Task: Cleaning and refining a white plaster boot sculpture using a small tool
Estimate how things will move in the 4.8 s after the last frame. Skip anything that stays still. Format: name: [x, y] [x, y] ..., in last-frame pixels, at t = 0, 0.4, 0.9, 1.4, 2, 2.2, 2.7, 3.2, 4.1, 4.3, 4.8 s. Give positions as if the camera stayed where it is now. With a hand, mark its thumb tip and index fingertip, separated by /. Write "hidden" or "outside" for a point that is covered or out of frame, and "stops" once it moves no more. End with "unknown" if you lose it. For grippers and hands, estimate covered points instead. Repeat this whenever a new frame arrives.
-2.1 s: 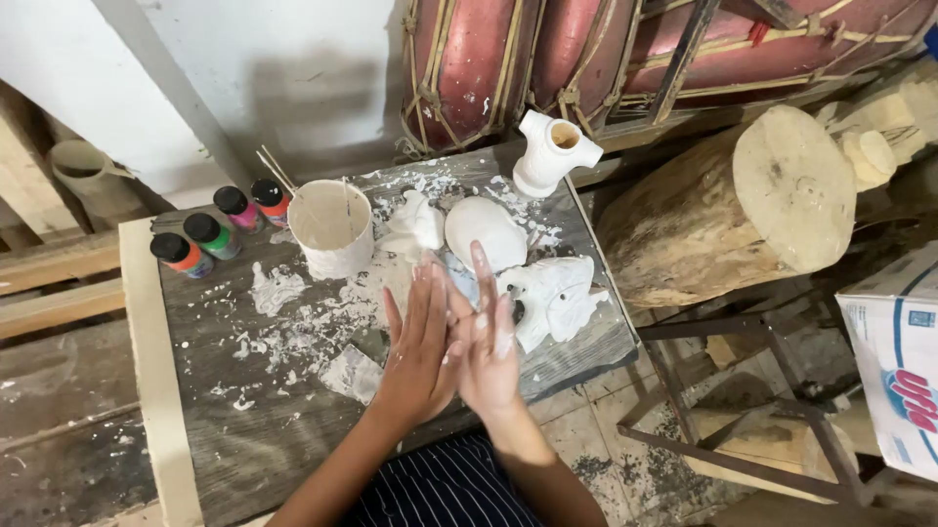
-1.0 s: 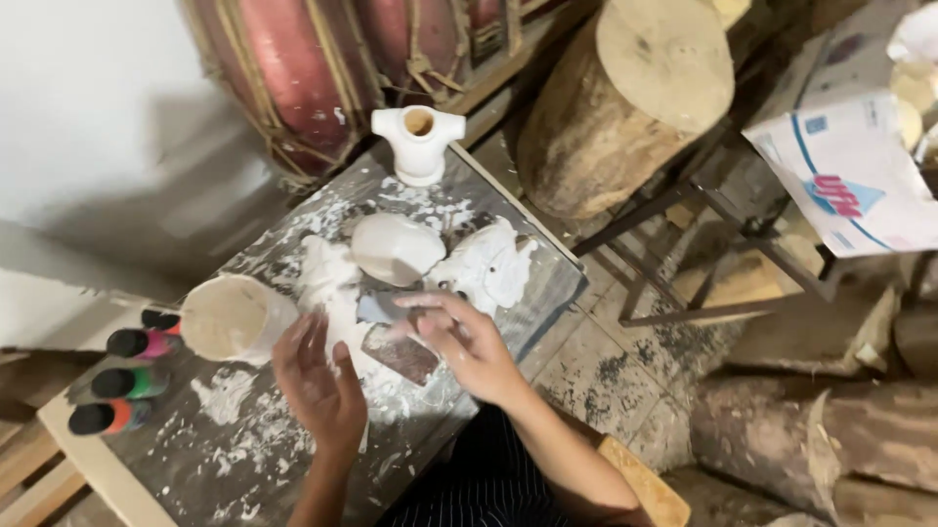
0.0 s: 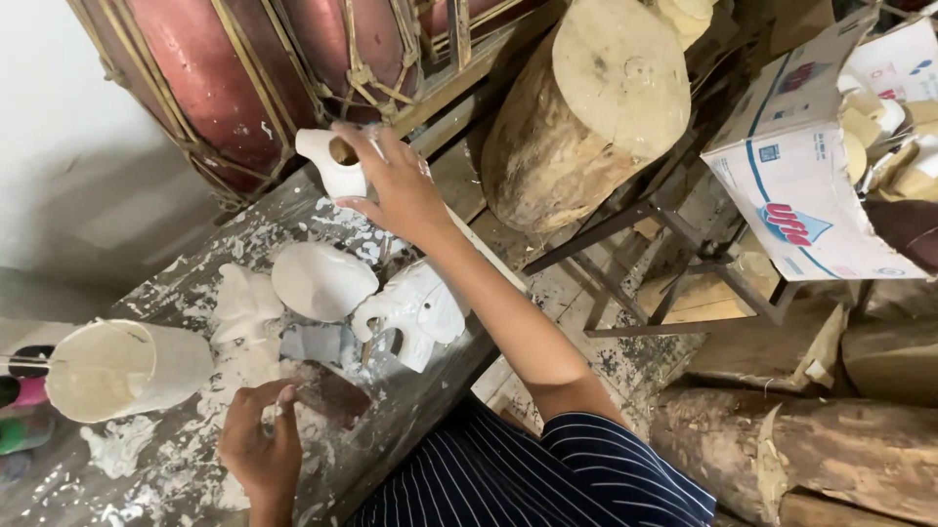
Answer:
white carved torso sculpture: [339, 164] [358, 161] [327, 282] [282, 429] [222, 471] [214, 477] [205, 478] [189, 474] [177, 489] [169, 496] [187, 487]
thin white-coated paintbrush: [145, 328] [145, 328] [145, 328] [145, 328] [145, 328] [145, 328] [121, 318] [168, 329] [171, 331] [162, 337] [168, 344]
left hand: [292, 388]/[293, 386] [279, 403]/[298, 388] [293, 427]/[262, 366] [320, 455]/[298, 419] [252, 501]/[218, 471] [244, 506]/[211, 472] [223, 516]/[188, 490] [218, 501]/[166, 482] [204, 520]/[148, 494] outside/[142, 499] [201, 525]/[164, 492]
right hand: [338, 201]/[335, 131] [351, 195]/[361, 129] [343, 265]/[319, 207] [235, 389]/[208, 379] [119, 329]/[88, 320] [87, 357]/[62, 328] [64, 359]/[26, 358] [106, 373]/[103, 368] [136, 351]/[125, 356] [132, 349]/[121, 359] [142, 357]/[142, 358]

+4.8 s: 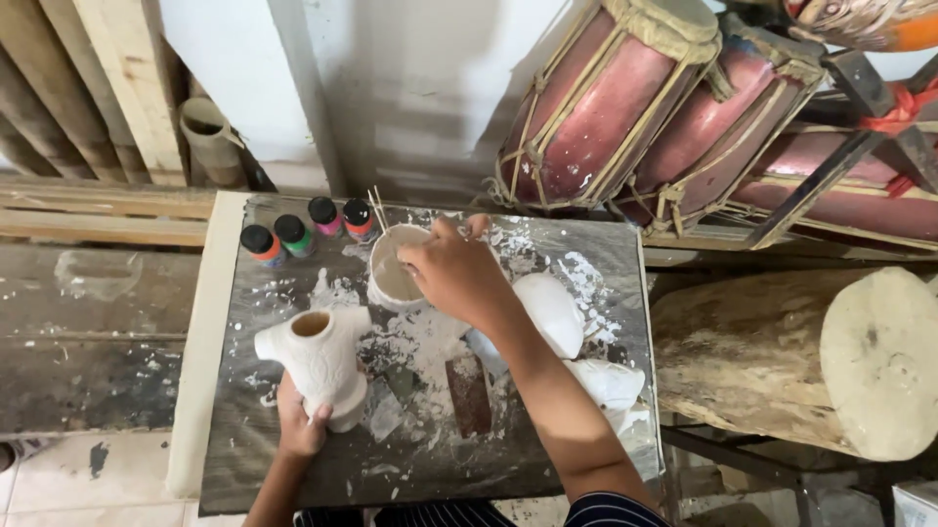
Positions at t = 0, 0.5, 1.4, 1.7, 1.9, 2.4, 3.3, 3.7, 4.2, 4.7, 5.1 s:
white carved torso sculpture: [321, 363] [320, 367] [323, 363] [325, 361] [346, 360] [372, 381] [387, 375] [384, 373] [376, 375] [307, 357] [300, 366]
thin white-coated paintbrush: [409, 263] [407, 266] [447, 268] [521, 294] [522, 327] [493, 347] [514, 389] [507, 393] [486, 414] [456, 254] [415, 245]
left hand: [324, 405]/[313, 355] [320, 410]/[312, 349] [307, 388]/[314, 336] [301, 387]/[324, 339] [331, 383]/[342, 336] [354, 386]/[363, 327] [344, 376]/[391, 330] [326, 365]/[387, 329] [329, 371]/[371, 320] [262, 372]/[296, 313] [262, 379]/[283, 325]
right hand: [417, 269]/[416, 270] [418, 271]/[412, 270] [490, 277]/[474, 273] [552, 310]/[546, 302] [564, 337]/[557, 334] [551, 366]/[534, 365] [590, 434]/[563, 424] [577, 450]/[550, 436] [553, 447]/[526, 437] [478, 264]/[461, 260] [408, 260]/[407, 263]

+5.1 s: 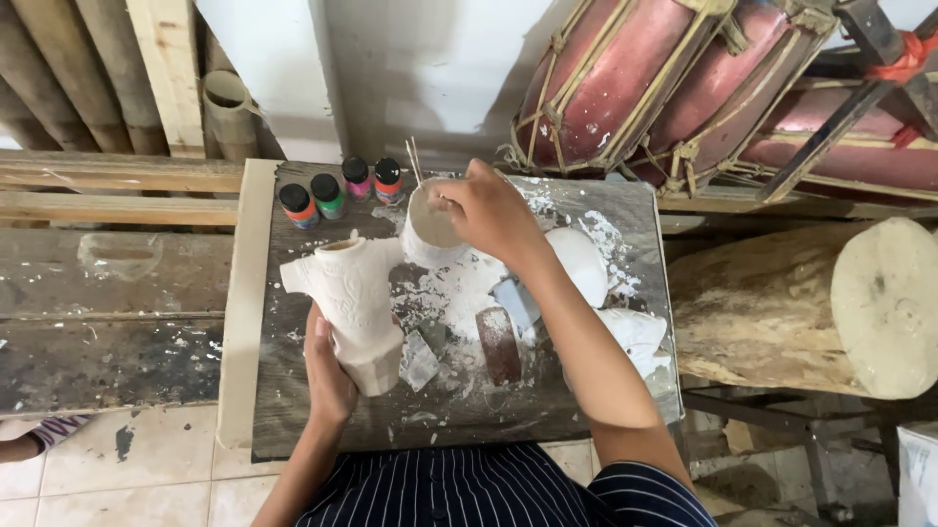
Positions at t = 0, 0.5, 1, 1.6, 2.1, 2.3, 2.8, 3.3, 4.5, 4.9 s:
white carved torso sculpture: [355, 307] [361, 303] [385, 301] [428, 312] [433, 316] [438, 315] [436, 315] [439, 312] [406, 303] [361, 293]
thin white-coated paintbrush: [444, 205] [448, 208] [524, 222] [534, 310] [541, 316] [547, 289] [553, 308] [546, 328] [587, 278] [457, 208]
left hand: [323, 316]/[335, 271] [328, 309]/[341, 266] [360, 308]/[374, 265] [392, 315]/[406, 268] [398, 319]/[421, 271] [408, 323]/[437, 280] [399, 318]/[428, 279] [405, 314]/[423, 264] [366, 306]/[389, 267] [328, 301]/[338, 257]
right hand: [446, 211]/[445, 214] [445, 209]/[448, 217] [587, 216]/[574, 214] [614, 299]/[584, 303] [621, 302]/[593, 308] [624, 291]/[597, 298] [637, 310]/[601, 313] [638, 324]/[599, 324] [641, 279]/[612, 285] [457, 208]/[449, 212]

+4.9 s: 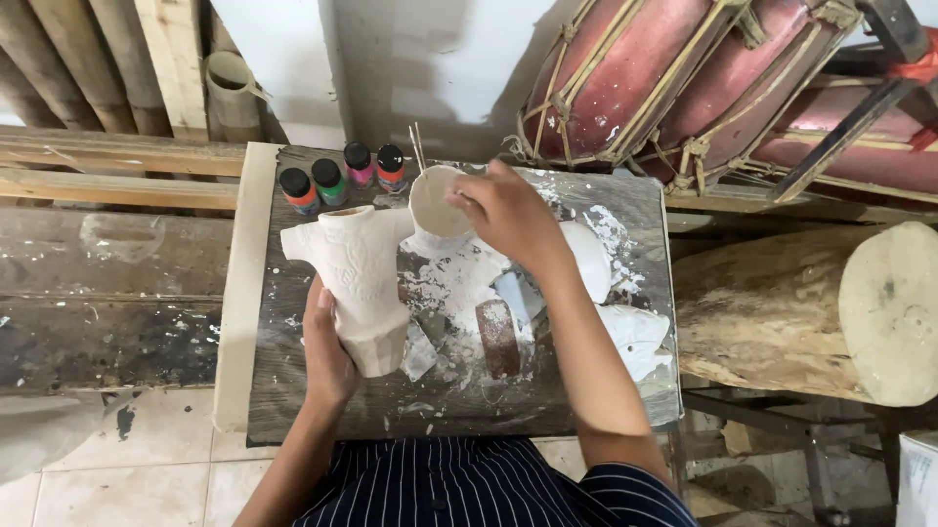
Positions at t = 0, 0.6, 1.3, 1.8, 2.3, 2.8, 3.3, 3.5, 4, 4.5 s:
white carved torso sculpture: [361, 283] [361, 281] [382, 276] [429, 291] [434, 293] [433, 296] [435, 296] [435, 296] [433, 294] [399, 280]
thin white-coated paintbrush: [460, 199] [450, 206] [485, 202] [528, 317] [539, 331] [544, 332] [544, 335] [539, 329] [538, 337] [549, 211]
left hand: [326, 289]/[338, 246] [336, 287]/[341, 241] [357, 274]/[358, 229] [391, 280]/[399, 245] [401, 279]/[410, 246] [390, 285]/[404, 252] [395, 274]/[408, 245] [404, 279]/[406, 241] [399, 300]/[379, 271] [364, 275]/[375, 239]
right hand: [461, 199]/[452, 203] [449, 204]/[455, 212] [518, 198]/[502, 197] [603, 322]/[574, 320] [622, 339]/[579, 335] [631, 339]/[587, 338] [628, 349]/[583, 345] [628, 348]/[583, 345] [618, 355]/[575, 350] [603, 209]/[585, 209]

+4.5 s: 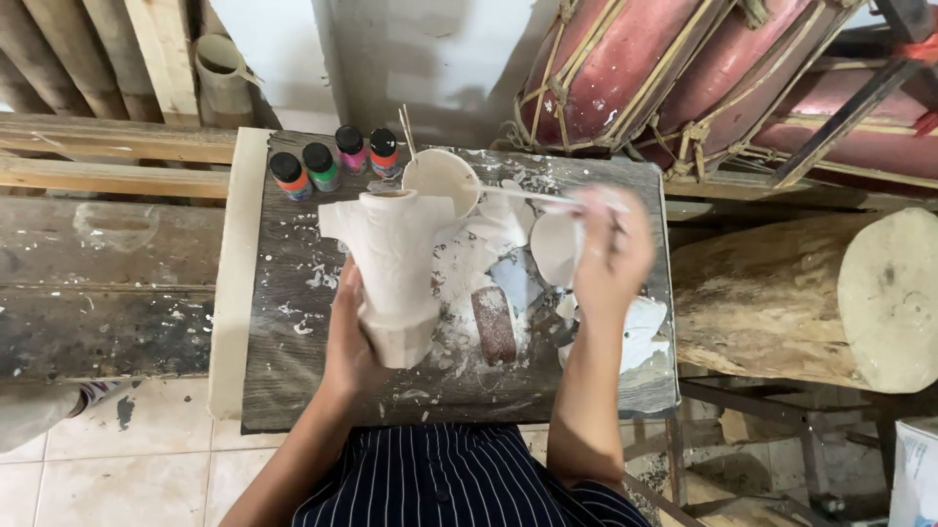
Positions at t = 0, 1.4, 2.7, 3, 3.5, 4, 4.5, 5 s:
white carved torso sculpture: [393, 269] [382, 262] [383, 253] [382, 252] [389, 252] [395, 256] stops
thin white-coated paintbrush: [545, 199] [505, 186] [511, 346] [523, 335] [504, 347] [526, 326] [519, 345] [510, 335]
left hand: [356, 265]/[369, 228] [334, 261]/[363, 226] [347, 279]/[372, 247] [346, 280]/[365, 242] [353, 279]/[372, 240] [353, 283]/[370, 246] [360, 284]/[371, 246] [360, 276]/[397, 267]
right hand: [600, 196]/[582, 197] [552, 186]/[533, 189] [583, 356]/[563, 346] [590, 353]/[572, 340] [575, 358]/[556, 350] [592, 338]/[566, 334] [591, 361]/[570, 349] [587, 341]/[556, 342]

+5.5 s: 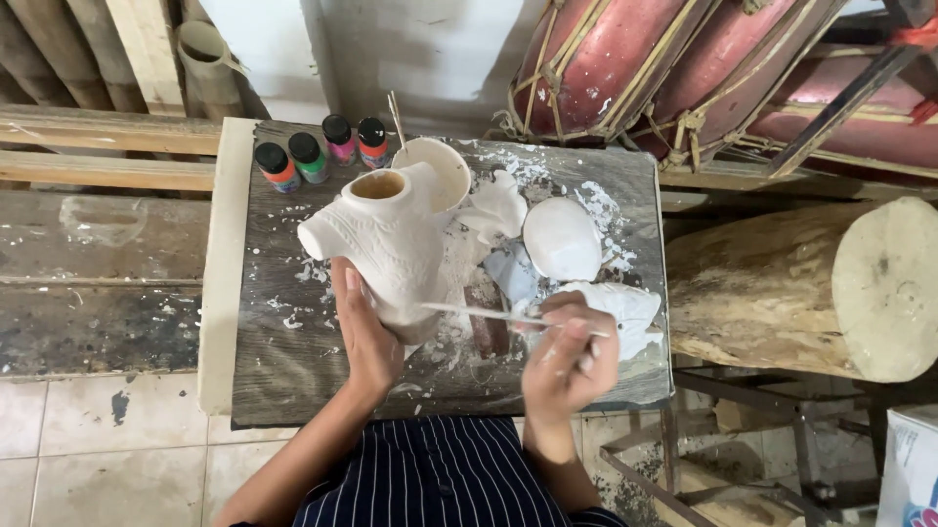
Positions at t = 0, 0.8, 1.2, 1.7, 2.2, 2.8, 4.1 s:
white carved torso sculpture: [390, 246] [397, 249] [389, 256] [378, 234] [364, 223] [362, 230] [401, 236]
thin white-coated paintbrush: [510, 318] [515, 314] [533, 306] [601, 287] [611, 249] [439, 164] hidden
left hand: [344, 266]/[382, 247] [339, 260]/[380, 218] [299, 266]/[384, 229] [426, 331]/[375, 217] [376, 345]/[294, 209] [381, 309]/[398, 269] [400, 322]/[435, 293]
right hand: [580, 324]/[553, 323] [597, 322]/[567, 321] [615, 321]/[583, 319] [681, 305]/[650, 303] [684, 270]/[662, 270] [442, 149]/[445, 162] [462, 178]/[451, 171]

